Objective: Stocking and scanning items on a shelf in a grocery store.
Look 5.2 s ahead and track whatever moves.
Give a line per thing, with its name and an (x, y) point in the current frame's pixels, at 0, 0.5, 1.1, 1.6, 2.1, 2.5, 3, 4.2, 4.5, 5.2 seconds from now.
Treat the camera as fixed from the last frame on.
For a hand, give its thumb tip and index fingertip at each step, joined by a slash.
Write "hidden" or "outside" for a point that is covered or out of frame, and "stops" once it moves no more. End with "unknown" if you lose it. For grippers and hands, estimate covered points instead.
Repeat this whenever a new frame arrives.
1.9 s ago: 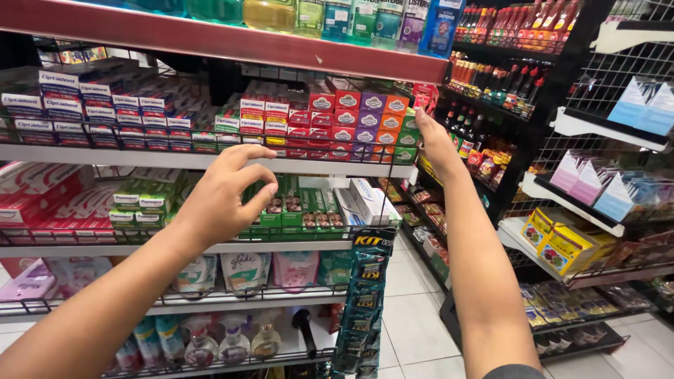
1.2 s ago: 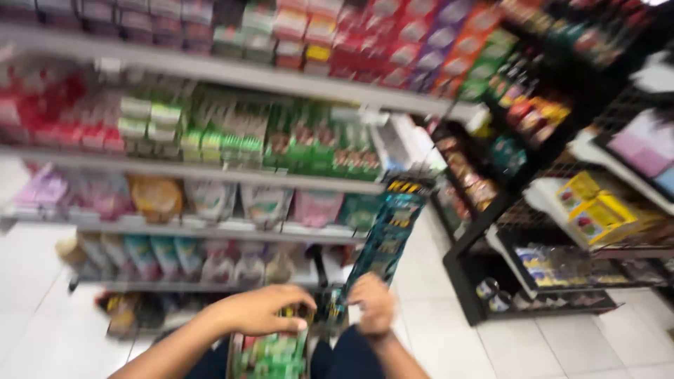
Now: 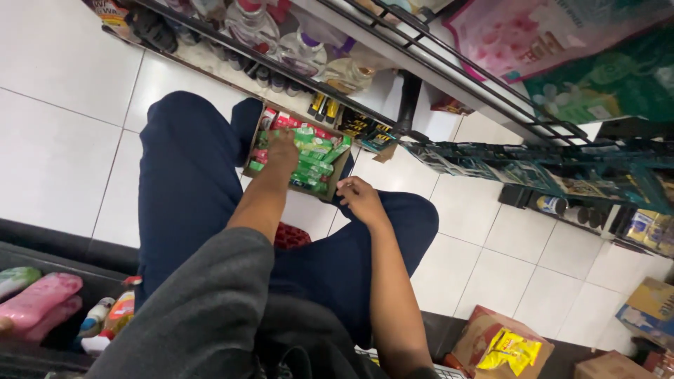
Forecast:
lime-green toothpaste box: hidden (310, 156) (331, 170) (336, 187) (335, 159) (335, 155) (329, 156) (336, 149) (337, 151) (323, 156)
black handheld barcode scanner: (408, 101) (408, 101) (408, 101) (408, 101) (423, 94) (446, 139) (376, 192) (434, 93) (431, 99) (426, 109)
left hand: (293, 155)/(291, 147) (295, 165)/(288, 150) (314, 170)/(315, 144) (323, 214)/(322, 195) (341, 174)/(333, 156) (335, 153)/(339, 149) (324, 138)/(340, 149) (334, 153)/(334, 140) (332, 159)/(336, 142) (313, 136)/(326, 143)
right hand: (342, 187)/(340, 184) (338, 188)/(336, 188) (346, 175)/(361, 169) (338, 186)/(336, 178) (412, 104)/(444, 89) (423, 157)/(444, 151) (377, 206)/(385, 188) (423, 101)/(444, 89) (416, 115)/(437, 107) (312, 198)/(318, 187)

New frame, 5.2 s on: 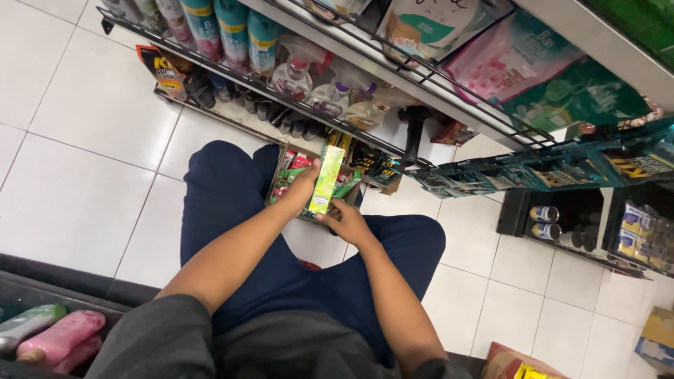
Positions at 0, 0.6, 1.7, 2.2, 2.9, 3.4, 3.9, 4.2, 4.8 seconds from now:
lime-green toothpaste box: (326, 180) (345, 201) hidden hidden hidden hidden hidden hidden hidden
left hand: (317, 161)/(329, 168) (335, 218)/(335, 183) outside unknown
right hand: (318, 218)/(323, 208) (354, 208)/(364, 176) outside unknown

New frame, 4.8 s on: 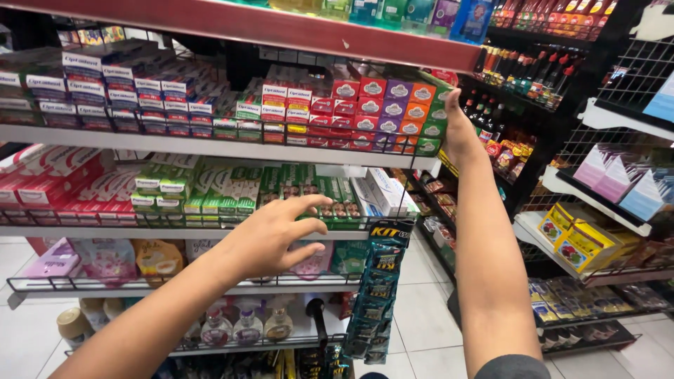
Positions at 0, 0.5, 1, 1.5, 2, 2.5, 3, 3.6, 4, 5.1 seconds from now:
lime-green toothpaste box: (440, 88) (428, 113) hidden hidden hidden hidden hidden hidden hidden hidden
left hand: (317, 252)/(320, 235) outside outside outside outside outside outside (136, 279)/(136, 275) (143, 188)/(140, 179) (156, 193)/(165, 200)
right hand: (459, 93)/(429, 89) (405, 332)/(384, 324) outside outside outside outside outside (254, 353)/(252, 350) (187, 221)/(211, 184) (176, 221)/(195, 193)

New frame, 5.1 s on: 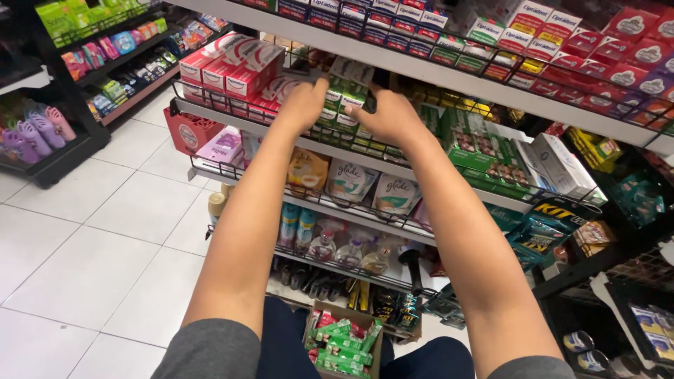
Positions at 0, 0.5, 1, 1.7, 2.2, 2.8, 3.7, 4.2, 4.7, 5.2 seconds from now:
green Closeup toothpaste box: (371, 336) (371, 336) (371, 336) (371, 336) (371, 336) (371, 336) (371, 336) (371, 336) (373, 340) (384, 321)
left hand: (324, 80)/(323, 91) (322, 80)/(323, 91) (326, 78)/(324, 94) (323, 72)/(319, 97) (408, 189)/(417, 173) (467, 164)/(490, 147) (445, 285)/(464, 276) outside (369, 366)/(366, 358) (376, 356)/(382, 348)
right hand: (348, 113)/(364, 90) (349, 128)/(368, 92) (349, 127)/(368, 93) (389, 147)/(417, 103) (510, 180)/(526, 152) (511, 183)/(518, 152) (471, 281)/(476, 275) (394, 366)/(393, 365) (380, 358)/(383, 359) (424, 305)/(429, 303)

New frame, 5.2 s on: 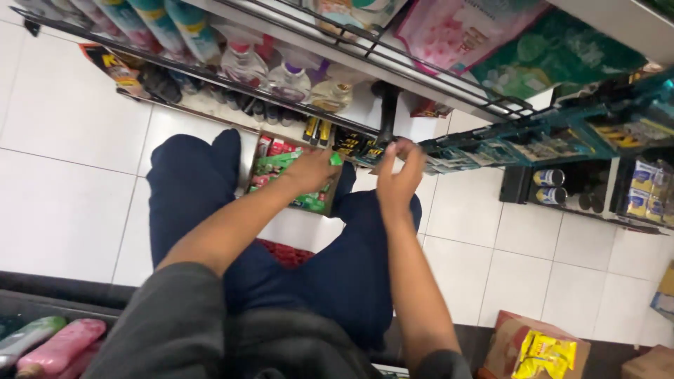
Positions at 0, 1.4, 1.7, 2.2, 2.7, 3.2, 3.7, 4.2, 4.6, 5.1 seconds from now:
black handheld barcode scanner: (386, 111) (343, 211) (345, 209) (404, 126) (397, 99) (390, 123) stops
green Closeup toothpaste box: (333, 160) (306, 169) (308, 168) (308, 168) (331, 191) (383, 202) hidden outside outside hidden
left hand: (326, 186)/(334, 175) (310, 166)/(306, 149) (311, 167)/(308, 151) (321, 171)/(304, 151) (328, 184)/(335, 169) (351, 210)/(373, 214) (643, 133)/outside (600, 10)/outside (590, 17)/outside (584, 13)/outside
right hand: (391, 146)/(399, 144) (347, 220)/(351, 206) (348, 221)/(353, 205) (395, 135)/(408, 124) (391, 108)/(413, 100) (362, 250)/(379, 226) outside outside outside outside

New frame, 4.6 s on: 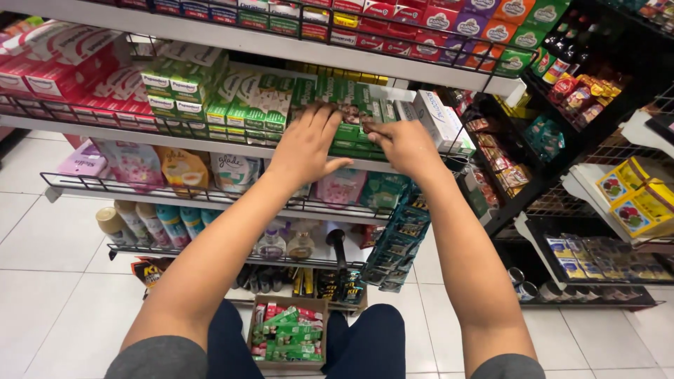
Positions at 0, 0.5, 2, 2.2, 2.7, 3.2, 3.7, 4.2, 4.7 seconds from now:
green Closeup toothpaste box: (280, 317) (280, 317) (280, 317) (280, 317) (280, 317) (280, 317) (280, 317) (272, 315) (270, 296)
left hand: (349, 163)/(338, 110) (347, 162)/(339, 110) (350, 165)/(337, 110) (351, 166)/(341, 109) (325, 336)/(320, 334) outside (282, 354)/(276, 348) (277, 357)/(275, 352) (288, 323)/(297, 309)
right hand: (369, 137)/(368, 127) (386, 132)/(388, 114) (486, 123)/(463, 136) (532, 152)/(518, 153) (342, 311)/(341, 323) (324, 373)/(329, 372) (318, 357)/(325, 359) (317, 357)/(323, 358) (351, 291)/(349, 295)

